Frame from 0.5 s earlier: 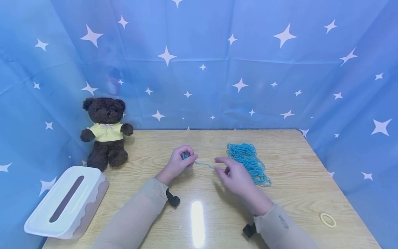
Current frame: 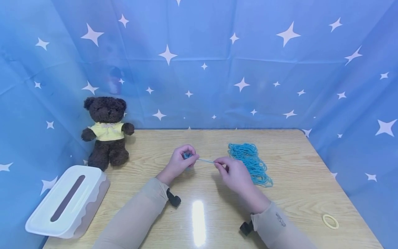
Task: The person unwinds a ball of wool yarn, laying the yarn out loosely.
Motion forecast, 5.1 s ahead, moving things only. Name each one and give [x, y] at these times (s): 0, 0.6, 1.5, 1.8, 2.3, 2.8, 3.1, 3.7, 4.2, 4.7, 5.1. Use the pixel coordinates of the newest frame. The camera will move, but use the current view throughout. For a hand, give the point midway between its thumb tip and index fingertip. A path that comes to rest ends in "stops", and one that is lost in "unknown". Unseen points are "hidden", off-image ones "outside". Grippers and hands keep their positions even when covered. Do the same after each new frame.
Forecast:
turquoise wool yarn: [249, 162] [245, 163] [244, 163] [249, 162] [249, 157] [246, 164] [247, 165] [247, 165] [248, 157] [242, 155] [241, 160]
right hand: [220, 164] [260, 166] [256, 168] [218, 164] [228, 166] [260, 170] [271, 174] [272, 175] [229, 165] [244, 160] [249, 161]

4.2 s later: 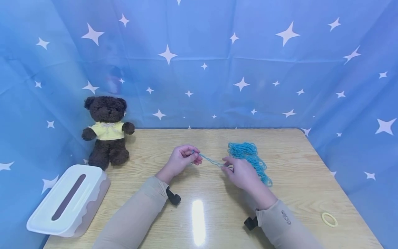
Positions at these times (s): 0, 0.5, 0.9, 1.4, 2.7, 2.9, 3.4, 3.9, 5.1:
turquoise wool yarn: [248, 156] [241, 154] [241, 159] [243, 162] [248, 164] [244, 164] [248, 164] [250, 163] [242, 170]
left hand: [204, 154] [204, 154] [201, 153] [195, 149] [183, 147] [184, 147] [187, 148] [190, 149] [192, 149]
right hand: [229, 164] [243, 159] [249, 160] [253, 158] [270, 156] [252, 152] [201, 155] [212, 153] [231, 148]

